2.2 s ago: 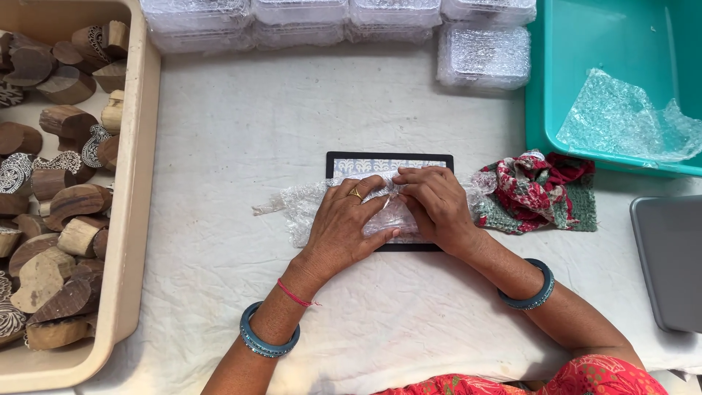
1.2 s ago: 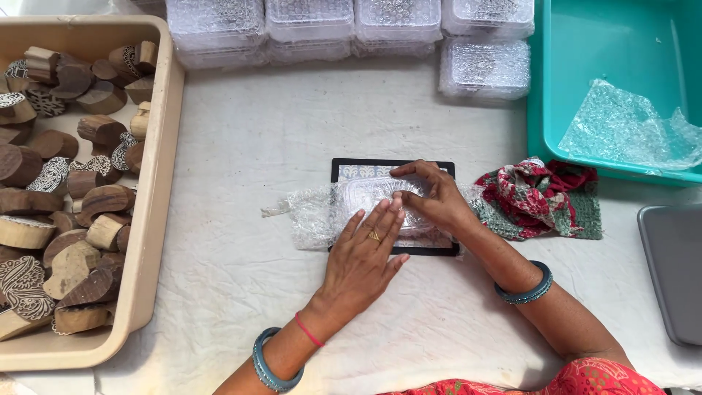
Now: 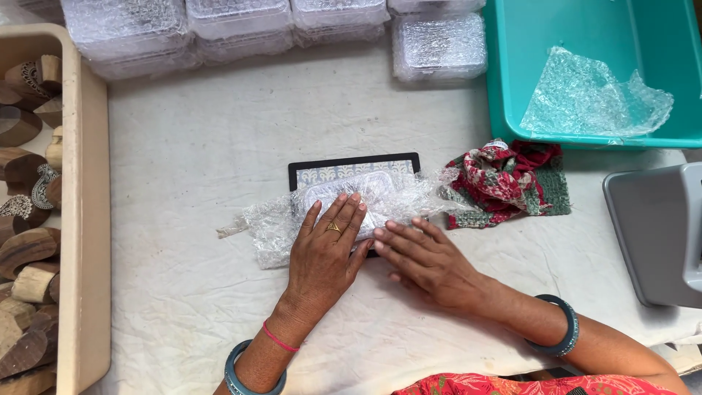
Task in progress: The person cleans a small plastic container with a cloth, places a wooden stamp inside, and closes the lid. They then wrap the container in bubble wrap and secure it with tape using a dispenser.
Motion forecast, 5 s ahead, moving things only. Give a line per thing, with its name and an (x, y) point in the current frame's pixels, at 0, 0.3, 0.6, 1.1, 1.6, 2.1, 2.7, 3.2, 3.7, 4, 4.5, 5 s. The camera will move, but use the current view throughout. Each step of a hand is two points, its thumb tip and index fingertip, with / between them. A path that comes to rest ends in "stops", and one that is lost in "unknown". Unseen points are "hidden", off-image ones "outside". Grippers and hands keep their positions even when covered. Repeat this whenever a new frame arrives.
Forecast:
small clear plastic container: (353, 205) (356, 207) (356, 211) (353, 212) (351, 210) (353, 217) (356, 216) (368, 209) (366, 207) (366, 202) (365, 204) (365, 210)
bubble wrap sheet: (346, 211) (347, 210) (347, 215) (345, 216) (346, 213) (349, 219) (352, 218) (364, 209) (362, 208) (362, 203) (360, 205) (358, 213)
strip of clear tape: hidden hidden hidden hidden hidden hidden hidden hidden outside outside outside (543, 263)
left hand: (369, 242)/(362, 205) (372, 244)/(364, 205) (371, 245)/(364, 206) (311, 234)/(305, 200) (351, 254)/(341, 219) (348, 246)/(349, 220) (350, 242)/(360, 213) (352, 234)/(361, 209) (350, 233)/(358, 209) (350, 231)/(357, 207) (348, 233)/(356, 208) (350, 232)/(358, 203)
right hand: (396, 261)/(385, 233) (393, 242)/(400, 183) (415, 218)/(424, 170) (374, 251)/(362, 206) (370, 253)/(359, 206) (380, 247)/(363, 209) (382, 233)/(370, 204) outside outside outside outside unknown

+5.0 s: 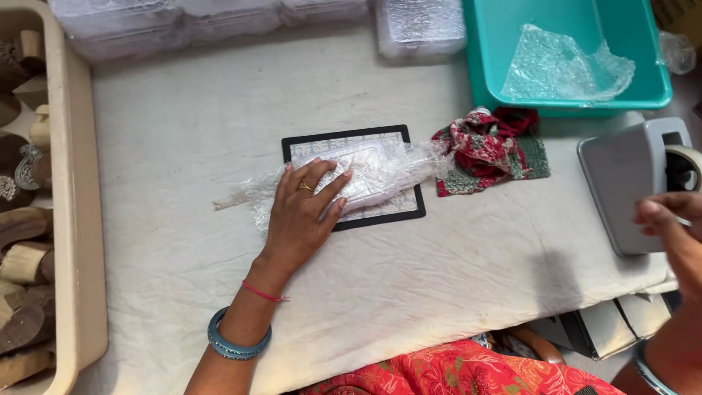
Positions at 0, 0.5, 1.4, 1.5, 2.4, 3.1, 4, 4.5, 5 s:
bubble wrap sheet: (347, 181) (332, 187) (335, 184) (337, 184) (334, 185) (334, 186) (336, 184) (328, 184) (320, 189)
strip of clear tape: (521, 221) (344, 171) (352, 167) (354, 167) hidden hidden hidden hidden hidden
left hand: (340, 199)/(346, 171) (342, 202)/(345, 175) (348, 201)/(344, 176) (348, 200)/(343, 178) (388, 201)/(386, 170) (388, 195)/(386, 169) (388, 194)/(386, 168) (384, 196)/(376, 169) (390, 189)/(358, 133)

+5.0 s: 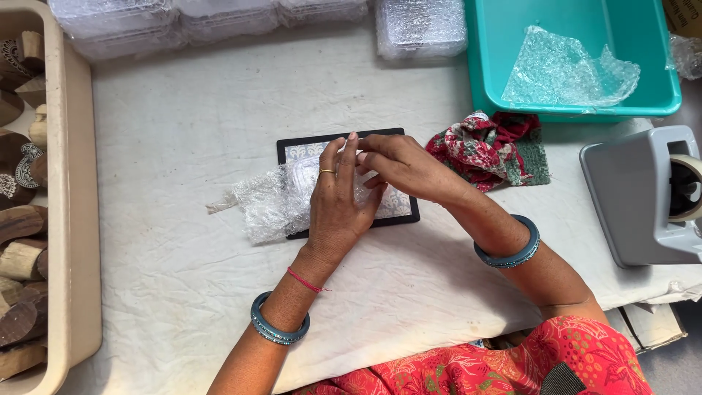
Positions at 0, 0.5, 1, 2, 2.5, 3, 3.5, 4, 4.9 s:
small clear plastic container: (343, 184) (350, 178) (354, 175) (346, 176) (343, 177) (344, 176) (342, 179) (345, 174) (341, 179)
bubble wrap sheet: (320, 191) (330, 185) (334, 183) (324, 185) (322, 185) (323, 184) (319, 184) (320, 181) (321, 187)
left hand: (391, 192)/(360, 135) (373, 178)/(360, 153) (357, 168)/(360, 153) (352, 203)/(348, 179) (362, 211)/(353, 177) (340, 200)/(334, 179) (321, 235)/(311, 204) (355, 217)/(340, 181) (341, 220)/(342, 187)
right hand: (363, 154)/(354, 155) (401, 150)/(393, 136) (387, 161)/(379, 139) (378, 149)/(366, 127) (359, 202)/(348, 165) (356, 185)/(333, 157) (355, 189)/(335, 161) (351, 179)/(333, 153) (338, 219)/(326, 155)

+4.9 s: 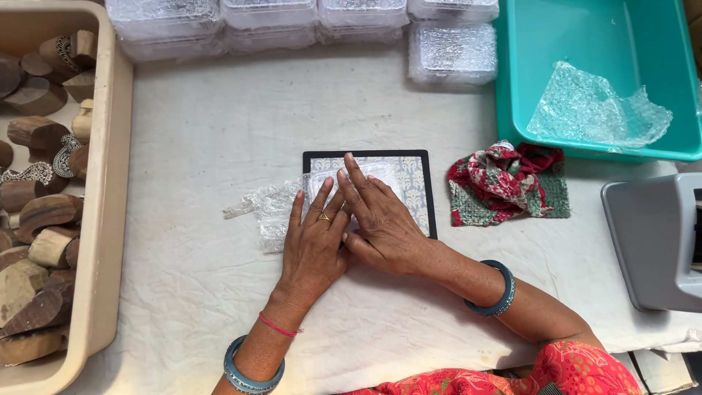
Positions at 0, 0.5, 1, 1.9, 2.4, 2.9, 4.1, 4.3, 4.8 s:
left hand: (350, 235)/(354, 202) (357, 226)/(350, 204) (357, 223)/(350, 201) (350, 212)/(338, 179) (351, 213)/(336, 181) (350, 215)/(341, 203) (343, 219)/(332, 213) stops
right hand: (347, 233)/(341, 170) (399, 189)/(394, 157) (366, 211)/(358, 177) (370, 191)/(360, 169) (370, 222)/(355, 200) (364, 214)/(354, 203) outside outside outside

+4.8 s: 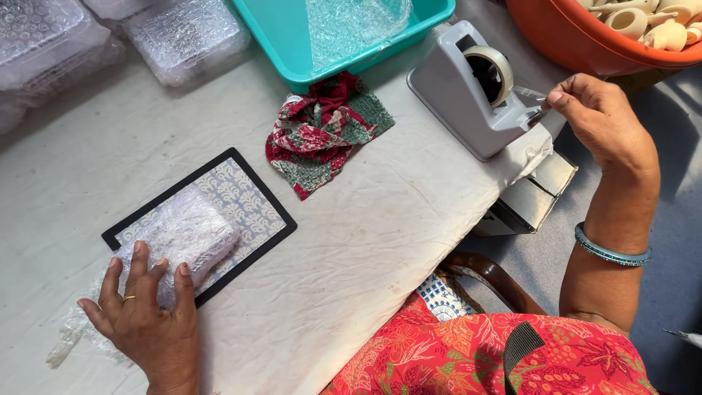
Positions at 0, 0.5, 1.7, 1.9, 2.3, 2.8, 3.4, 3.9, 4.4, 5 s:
small clear plastic container: (182, 241) (179, 245) (165, 265) (166, 265) (173, 258) (177, 257) (177, 247) (184, 254) stops
bubble wrap sheet: (163, 260) (161, 263) (148, 286) (148, 285) (154, 276) (158, 276) (160, 267) stops
strip of clear tape: (532, 95) (534, 148) (158, 245) (146, 245) (147, 245) (148, 242) hidden hidden hidden hidden
strip of clear tape: hidden hidden hidden hidden hidden hidden hidden (524, 108) (521, 112) (532, 150)
left hand: (185, 269)/(172, 275) (181, 272)/(161, 268) (181, 278)/(163, 276) (183, 276)/(164, 276) (184, 272)/(166, 275) (187, 271)/(171, 278) (188, 270)/(169, 266) (179, 282)/(172, 288) stops
right hand: (550, 100)/(546, 105) (539, 129)/(537, 133) (150, 242)/(165, 230) (138, 242)/(152, 232) (142, 240)/(153, 231) (148, 242)/(157, 218) (365, 145)/(365, 119) (540, 105)/(536, 100) (533, 110)/(531, 110) (538, 130)/(536, 133)

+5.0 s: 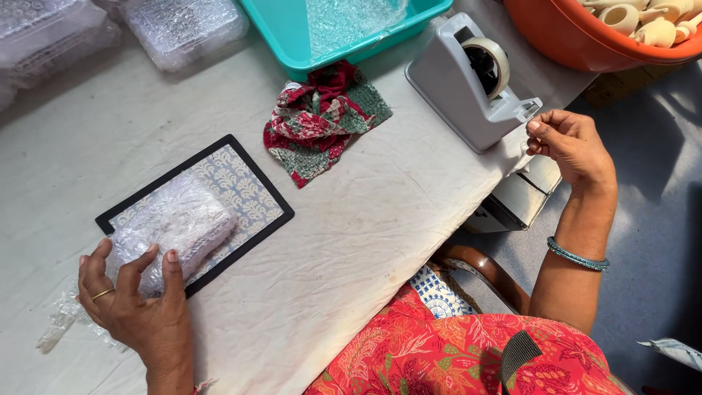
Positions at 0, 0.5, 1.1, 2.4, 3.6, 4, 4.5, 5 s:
small clear plastic container: (177, 227) (164, 235) (166, 236) (156, 237) (174, 242) (162, 254) (164, 246) (166, 244)
bubble wrap sheet: (159, 245) (148, 257) (147, 255) (139, 255) (133, 275) (133, 275) (141, 265) (139, 263)
strip of clear tape: (526, 143) (391, 154) (157, 237) hidden hidden hidden hidden hidden
left hand: (174, 259)/(162, 262) (172, 254)/(156, 255) (177, 251)/(155, 251) (134, 269)/(121, 259) (130, 326)/(112, 316) (118, 310)/(96, 305) (113, 298)/(74, 278) (98, 305)/(7, 303)
right hand: (532, 123)/(531, 126) (360, 161)/(362, 159) (148, 236)/(163, 225) (217, 232)/(190, 214) (98, 265)/(94, 247) (116, 295)/(100, 273) (132, 306)/(116, 272) (130, 295)/(119, 273)

